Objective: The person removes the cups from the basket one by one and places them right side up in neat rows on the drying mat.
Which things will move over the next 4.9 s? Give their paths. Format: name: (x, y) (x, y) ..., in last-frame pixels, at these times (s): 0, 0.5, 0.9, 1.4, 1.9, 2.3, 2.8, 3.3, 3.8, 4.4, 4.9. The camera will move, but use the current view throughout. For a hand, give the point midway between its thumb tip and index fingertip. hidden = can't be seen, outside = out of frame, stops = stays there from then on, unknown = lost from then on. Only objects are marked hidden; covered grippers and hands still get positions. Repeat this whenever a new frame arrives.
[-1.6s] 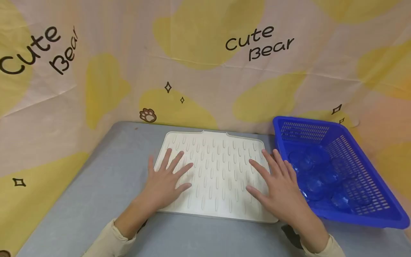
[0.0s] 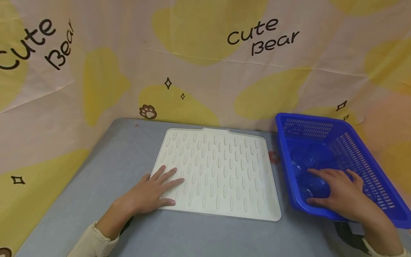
clear blue plastic cup: (314, 186) (318, 181) (318, 175) (315, 171) (306, 164) (281, 158) (245, 155) (218, 151) (205, 148) (199, 144) (196, 143)
right hand: (305, 186) (308, 178) (309, 173) (306, 169) (298, 159) (272, 154) (238, 151) (211, 148) (200, 143) (194, 139) (192, 139)

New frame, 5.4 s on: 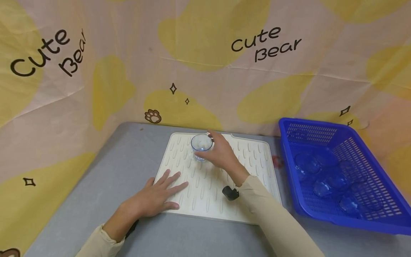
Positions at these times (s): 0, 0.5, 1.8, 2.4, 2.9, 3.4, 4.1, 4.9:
clear blue plastic cup: (329, 183) (329, 183) (329, 183) (329, 183) (329, 184) (329, 184) (327, 177) (318, 169)
right hand: (199, 141) (218, 151) (304, 167) (328, 175) (327, 181) (328, 182) (321, 172) (311, 165)

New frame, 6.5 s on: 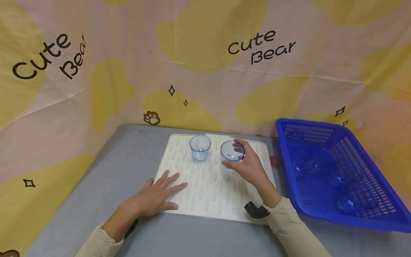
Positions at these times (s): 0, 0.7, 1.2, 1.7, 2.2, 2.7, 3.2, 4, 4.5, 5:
clear blue plastic cup: (232, 154) (223, 150) stops
clear blue plastic cup: (355, 199) (355, 199) (355, 199) (355, 199) (355, 199) (355, 199) (356, 198) (356, 197) (338, 189) (330, 190)
right hand: (227, 151) (219, 146) (221, 145) (222, 146) (226, 145) (256, 162) (323, 165) (354, 184) (334, 179) (328, 188)

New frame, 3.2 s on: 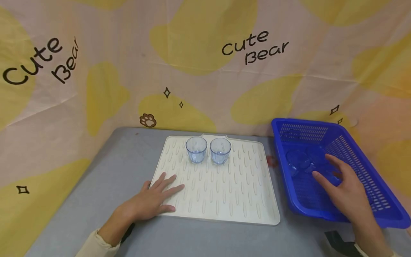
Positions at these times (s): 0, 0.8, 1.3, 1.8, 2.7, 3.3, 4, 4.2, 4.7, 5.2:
clear blue plastic cup: (351, 196) (352, 194) (333, 187) (326, 189) (319, 178) (310, 172) (271, 167) (272, 169) (272, 171) (247, 160)
right hand: (318, 163) (349, 181) (330, 177) (324, 187) (317, 172) (306, 169) (266, 166) (267, 168) (267, 168) (244, 158)

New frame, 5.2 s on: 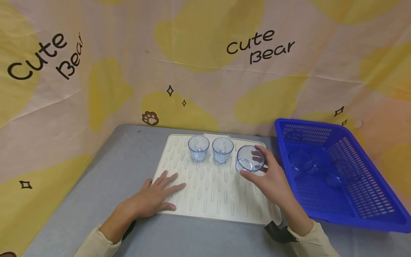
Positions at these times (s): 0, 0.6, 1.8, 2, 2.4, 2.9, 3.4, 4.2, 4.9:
clear blue plastic cup: (250, 160) (246, 151) stops
clear blue plastic cup: (297, 163) (297, 163) (297, 163) (297, 163) (297, 163) (297, 163) (299, 161) (302, 154) (304, 148)
right hand: (246, 159) (245, 149) (252, 134) (273, 129) (293, 136) (291, 157) (294, 163) (297, 154) (298, 146)

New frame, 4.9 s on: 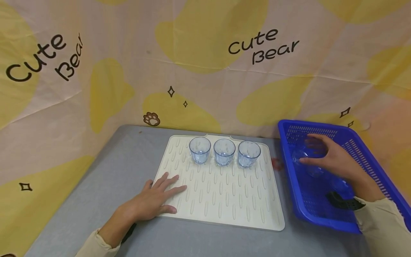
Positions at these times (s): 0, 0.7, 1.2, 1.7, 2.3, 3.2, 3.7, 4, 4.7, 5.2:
clear blue plastic cup: (309, 151) (307, 146) (274, 150) (247, 158) (217, 165) (203, 175) stops
right hand: (302, 149) (299, 143) (267, 147) (239, 157) (209, 163) (196, 174) (196, 176) (196, 176) (207, 174) (256, 172)

